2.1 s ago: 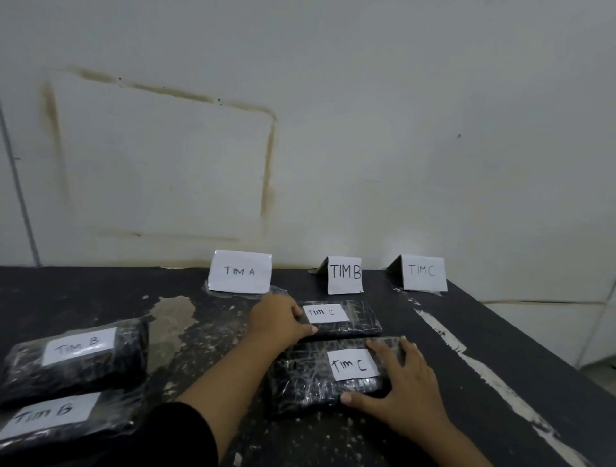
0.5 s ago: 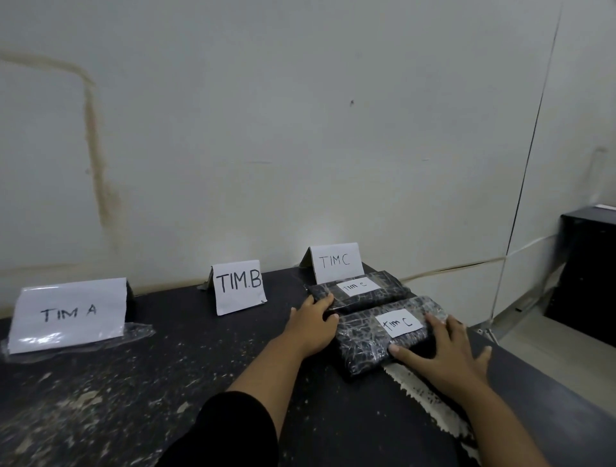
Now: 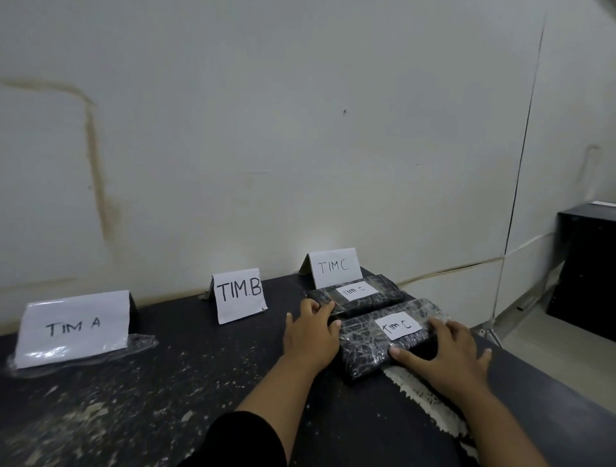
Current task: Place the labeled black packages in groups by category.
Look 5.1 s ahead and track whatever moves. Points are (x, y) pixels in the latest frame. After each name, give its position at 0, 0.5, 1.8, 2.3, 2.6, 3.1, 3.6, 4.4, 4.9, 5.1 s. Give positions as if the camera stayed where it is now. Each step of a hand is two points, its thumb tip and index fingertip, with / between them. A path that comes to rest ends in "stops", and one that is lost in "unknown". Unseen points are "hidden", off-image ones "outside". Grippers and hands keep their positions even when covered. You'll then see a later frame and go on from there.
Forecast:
rounded black package labeled TIM B: hidden hidden outside outside (135, 396) (247, 342) (268, 330) (265, 329) (263, 329) (260, 327)
flat black package labeled TIM B: hidden hidden outside outside outside (238, 403) (264, 383) stops
left hand: (336, 315)/(329, 296) (295, 348)/(296, 307) outside outside (32, 441)/(29, 402) (211, 356)/(195, 332) (240, 339)/(222, 317) (237, 345)/(220, 317) stops
right hand: (395, 347)/(426, 315) (417, 328)/(434, 324) unknown

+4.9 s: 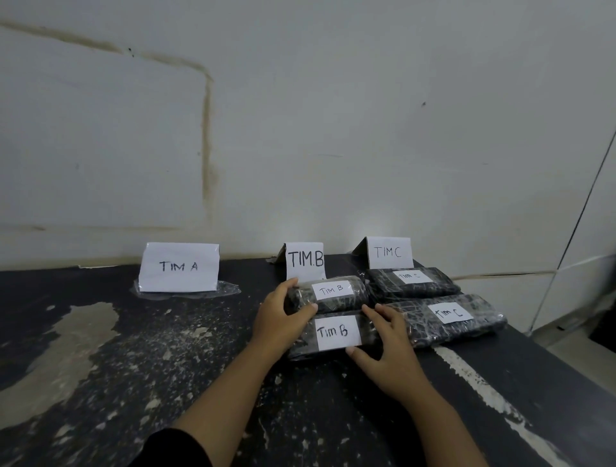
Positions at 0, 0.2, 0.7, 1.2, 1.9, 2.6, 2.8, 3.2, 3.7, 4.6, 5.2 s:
left hand: (313, 303)/(297, 276) (313, 305)/(298, 278) (312, 300)/(297, 275) (311, 301)/(297, 276) (294, 300)/(279, 271) (98, 334)/(109, 311) outside outside outside outside outside
right hand: (346, 345)/(361, 301) (344, 345)/(360, 303) (345, 342)/(359, 303) (342, 344)/(355, 308) (343, 346)/(354, 313) (211, 359)/(205, 346) (54, 400)/(29, 394) outside unknown

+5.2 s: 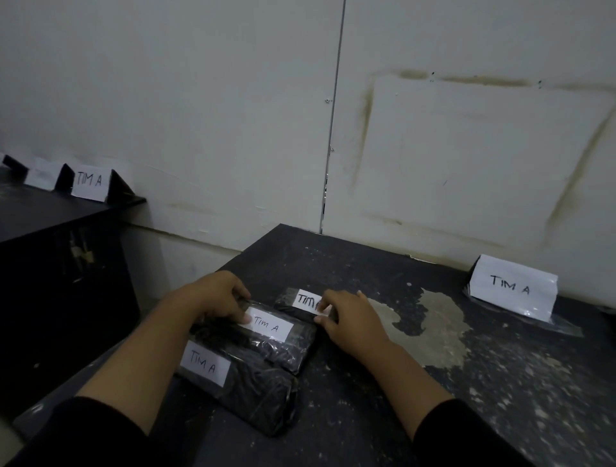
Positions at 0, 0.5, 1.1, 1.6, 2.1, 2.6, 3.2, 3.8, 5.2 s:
small black package labeled TIM A: (308, 305) (389, 323) (509, 402) (566, 440) (578, 458) (582, 460) stops
medium black package labeled TIM A: (264, 331) (289, 323) (418, 330) (545, 379) (568, 399) (568, 400) stops
long black package labeled TIM A: (219, 376) (219, 376) (219, 376) (219, 376) (219, 376) (219, 376) (219, 376) (203, 362) (496, 335)
left hand: (251, 319)/(251, 293) (278, 314)/(270, 300) (403, 320)/(376, 311) (525, 368)/(495, 340) (539, 387)/(510, 351) (535, 386)/(504, 347) (411, 314)/(401, 269) (163, 341)/(164, 302) (457, 323)/(446, 298)
right hand: (316, 313)/(320, 306) (399, 336)/(399, 316) (528, 419)/(513, 388) outside/(574, 432) outside/(585, 447) outside/(586, 438) (471, 427)/(455, 394) (272, 446)/(255, 389) (586, 357)/(571, 346)

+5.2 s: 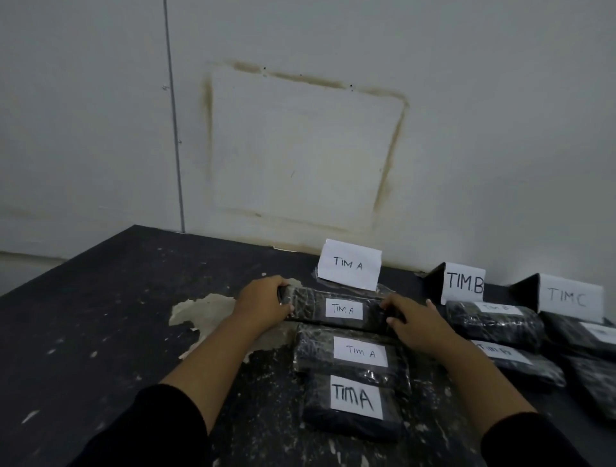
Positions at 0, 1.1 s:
left hand: (293, 304)/(287, 282) (300, 303)/(289, 269)
right hand: (387, 315)/(379, 308) (399, 325)/(389, 302)

